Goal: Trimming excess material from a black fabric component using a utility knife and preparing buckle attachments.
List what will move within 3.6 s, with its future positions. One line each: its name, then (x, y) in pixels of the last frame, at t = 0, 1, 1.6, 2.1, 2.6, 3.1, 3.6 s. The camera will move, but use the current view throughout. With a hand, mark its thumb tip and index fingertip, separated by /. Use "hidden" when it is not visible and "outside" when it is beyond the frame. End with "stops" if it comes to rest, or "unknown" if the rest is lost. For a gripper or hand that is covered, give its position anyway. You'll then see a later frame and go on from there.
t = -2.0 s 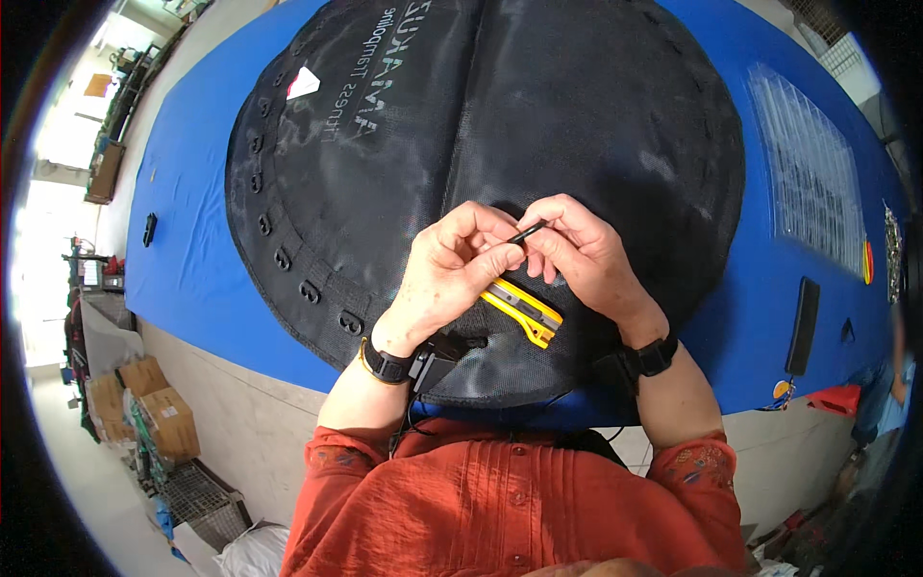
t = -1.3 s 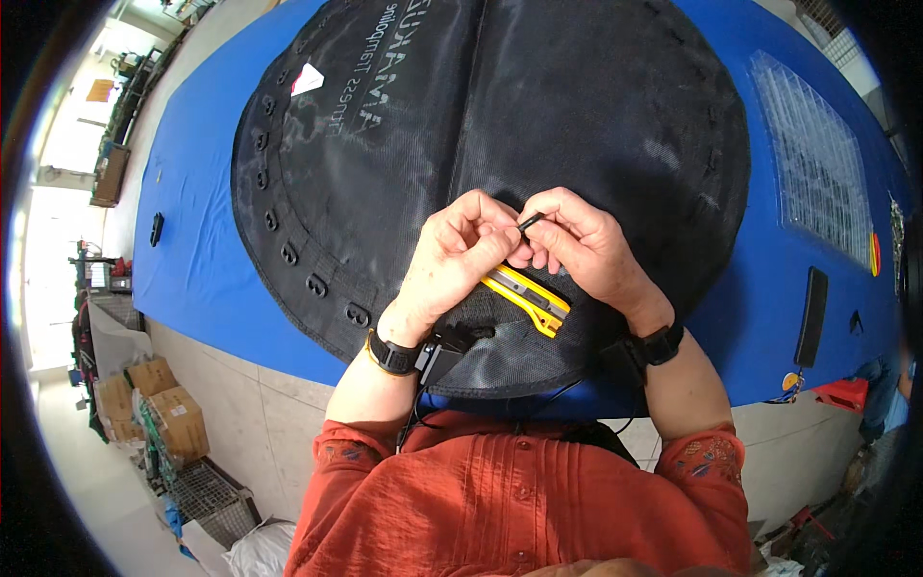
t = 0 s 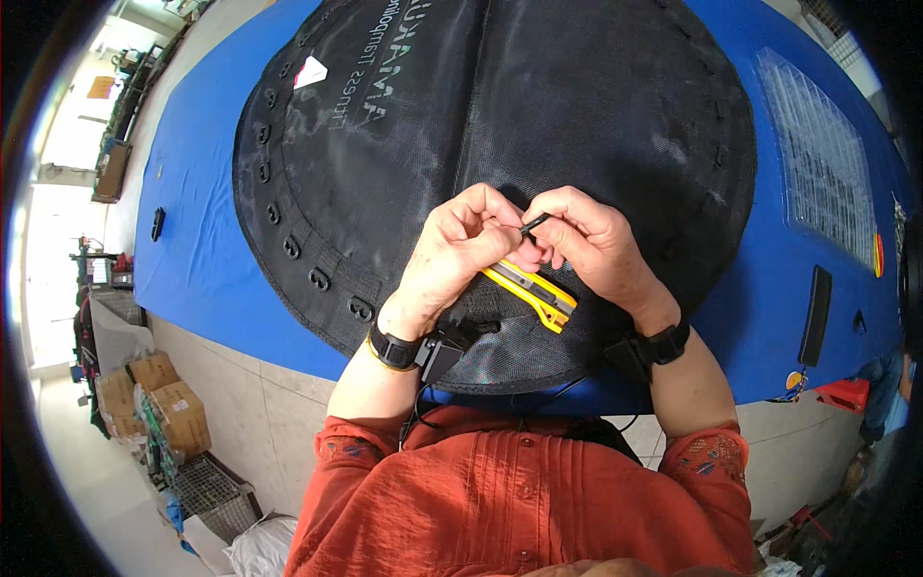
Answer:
black plastic buckle ring: (534, 224) (577, 222) (592, 217) (590, 216) (578, 220) (590, 215) (578, 216)
left hand: (512, 228)/(515, 222) (549, 241)/(548, 219) (564, 233)/(554, 217) (564, 232)/(556, 216) (566, 231)/(554, 215) (566, 228)/(553, 219) (553, 230)/(549, 219)
right hand: (537, 226)/(530, 224) (583, 222)/(567, 216) (594, 217)/(579, 211) (593, 218)/(578, 211) unknown

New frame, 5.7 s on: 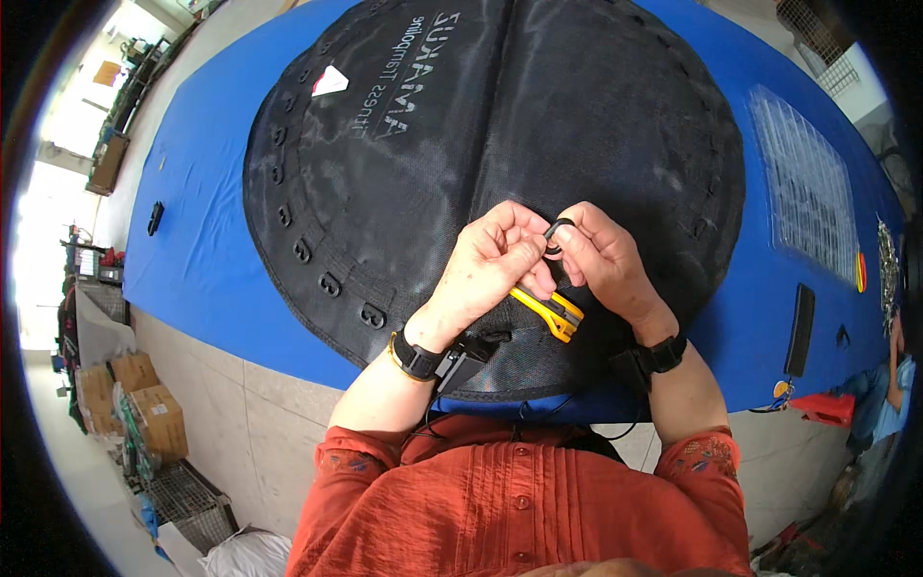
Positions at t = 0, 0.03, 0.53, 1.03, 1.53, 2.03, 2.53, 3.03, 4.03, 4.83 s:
black plastic buckle ring: (557, 235) (558, 235) (583, 205) (590, 210) (602, 213) (556, 232) (522, 224) (527, 227) (529, 226) (616, 238)
left hand: (537, 232)/(546, 232) (538, 234)/(547, 233) (529, 228)/(535, 222) (528, 230)/(535, 226) (530, 232)/(535, 229) (544, 240)/(541, 234) (517, 230)/(522, 236) (530, 241)/(528, 241) (521, 229)/(518, 240) (541, 247)/(537, 233)
right hand: (559, 232)/(555, 243) (559, 231)/(557, 243) (588, 198)/(575, 202) (595, 193)/(572, 201) (598, 197)/(583, 203) (557, 223)/(541, 226) (534, 236)/(531, 226) (534, 230)/(531, 224) (524, 248)/(523, 199) (606, 262)/(619, 225)

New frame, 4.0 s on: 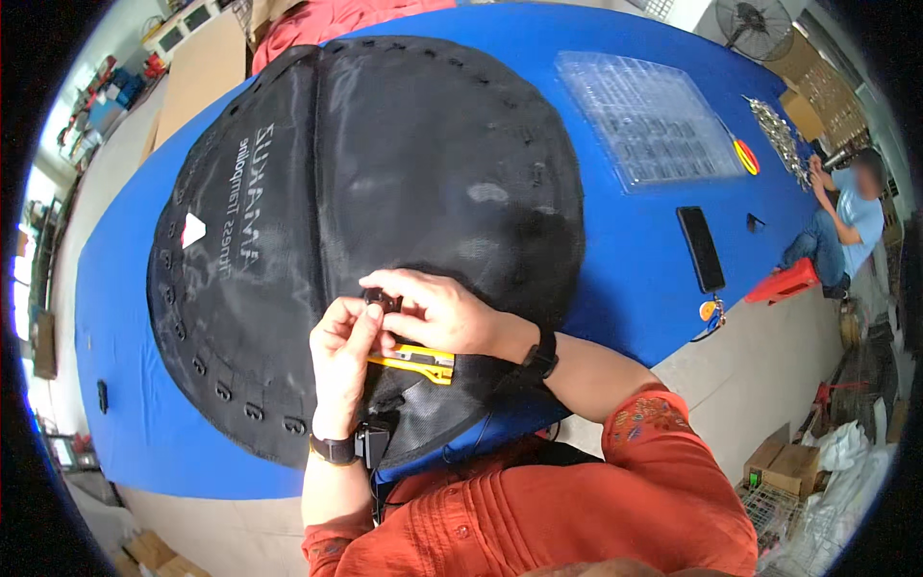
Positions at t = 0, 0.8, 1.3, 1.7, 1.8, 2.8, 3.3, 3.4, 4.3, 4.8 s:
black plastic buckle ring: (381, 300) (459, 274) (663, 298) (723, 272) (730, 263) (743, 172) (746, 196) (747, 203) (738, 233) (707, 258)
clear plastic compartment tray of buckles: (649, 118) (649, 118) (649, 118) (649, 118) (649, 118) (644, 130) (654, 131) (656, 132) (658, 133) (667, 133)
left hand: (374, 306)/(377, 316) (389, 317)/(383, 305) (496, 331)/(487, 305) (547, 313)/(542, 287) (557, 302)/(551, 276) (611, 211)/(587, 175) (577, 172)/(566, 161) (576, 167)/(566, 158) (552, 149)/(538, 116) (545, 312)/(549, 241)
right hand: (386, 320)/(365, 280) (458, 300)/(457, 261) (650, 312)/(657, 286) (712, 275)/(716, 263) (721, 264)/(726, 255) (735, 165)/(741, 169) (739, 196)/(743, 197) (740, 202)/(744, 204) (730, 235)/(737, 233) (696, 261)/(707, 252)

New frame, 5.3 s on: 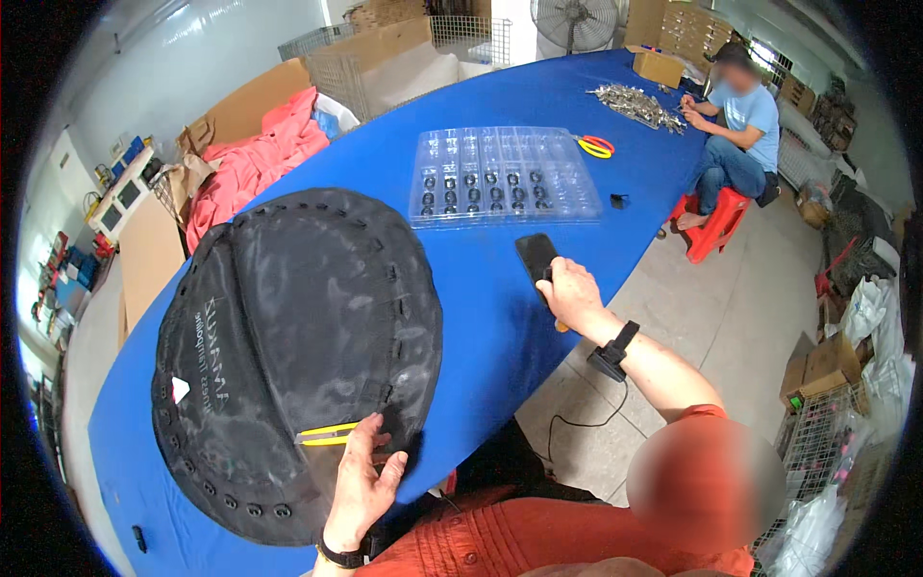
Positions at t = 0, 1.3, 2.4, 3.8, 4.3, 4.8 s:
black plastic buckle ring: (551, 273) (575, 271) (585, 263) stops
black smartphone with keychain strap: (542, 267) (508, 285) stops
left hand: (400, 457)/(376, 416) (268, 523)/(260, 518) (278, 520)/(274, 513) (279, 522)/(276, 516) (278, 521)/(275, 516) (270, 525)/(269, 518)
right hand: (539, 284)/(555, 270) (565, 275)/(578, 258) (573, 265)/(587, 252) stops

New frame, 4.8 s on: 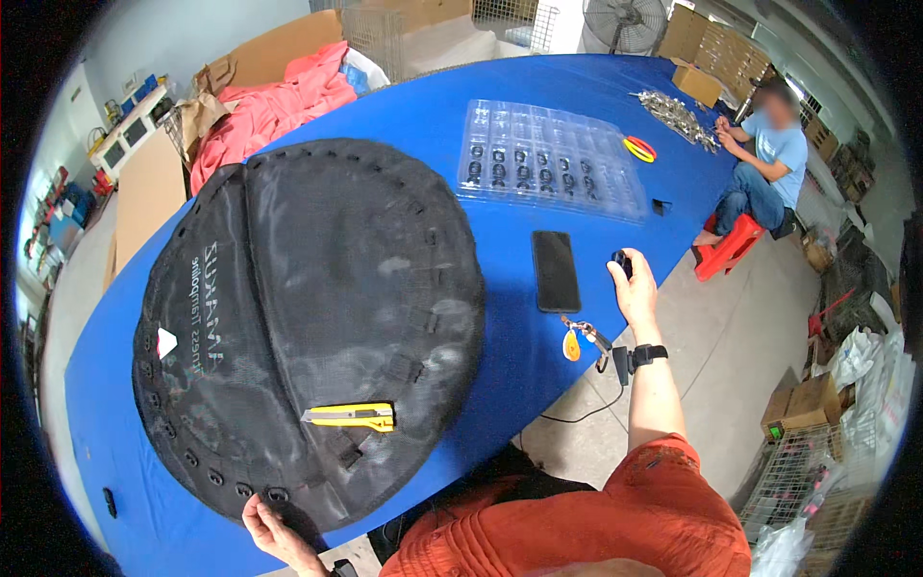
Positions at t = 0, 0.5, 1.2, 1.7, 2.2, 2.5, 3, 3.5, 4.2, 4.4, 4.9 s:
black plastic buckle ring: (622, 263) (620, 262) (622, 262) (624, 262) (629, 265) (632, 232) (627, 200) (615, 172) (609, 175) stops
left hand: (256, 504)/(255, 496) (321, 562)/(312, 555) unknown
right hand: (611, 264)/(625, 252) (608, 263)/(622, 250) (610, 260)/(623, 251) (612, 261)/(624, 251) (614, 263)/(626, 248) (623, 238)/(631, 221) (621, 211)/(629, 189) (609, 178)/(611, 163) (603, 179)/(606, 176) (604, 181)/(609, 180) (612, 185)/(605, 181)

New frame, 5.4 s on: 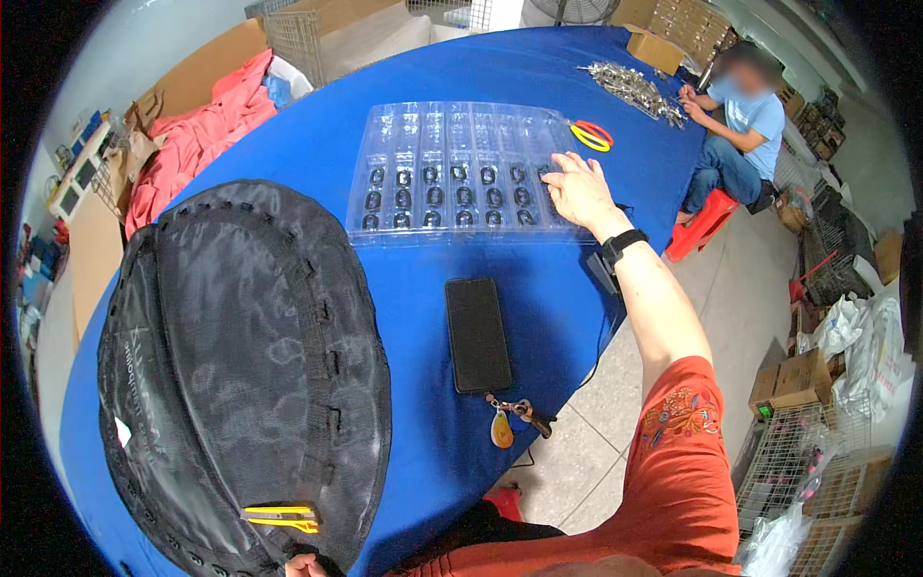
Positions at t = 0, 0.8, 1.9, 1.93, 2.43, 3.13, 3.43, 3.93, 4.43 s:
left hand: (314, 563)/(310, 556) (313, 561)/(311, 555) (302, 573)/(297, 565) (300, 576)/(295, 567) outside/(241, 570) outside/(249, 572) stops
right hand: (554, 188)/(545, 180) (548, 188)/(544, 179) (476, 445)/(469, 433) (468, 455)/(460, 444) (442, 448)/(438, 439) (441, 430)/(444, 426) (441, 423)/(445, 421) stops

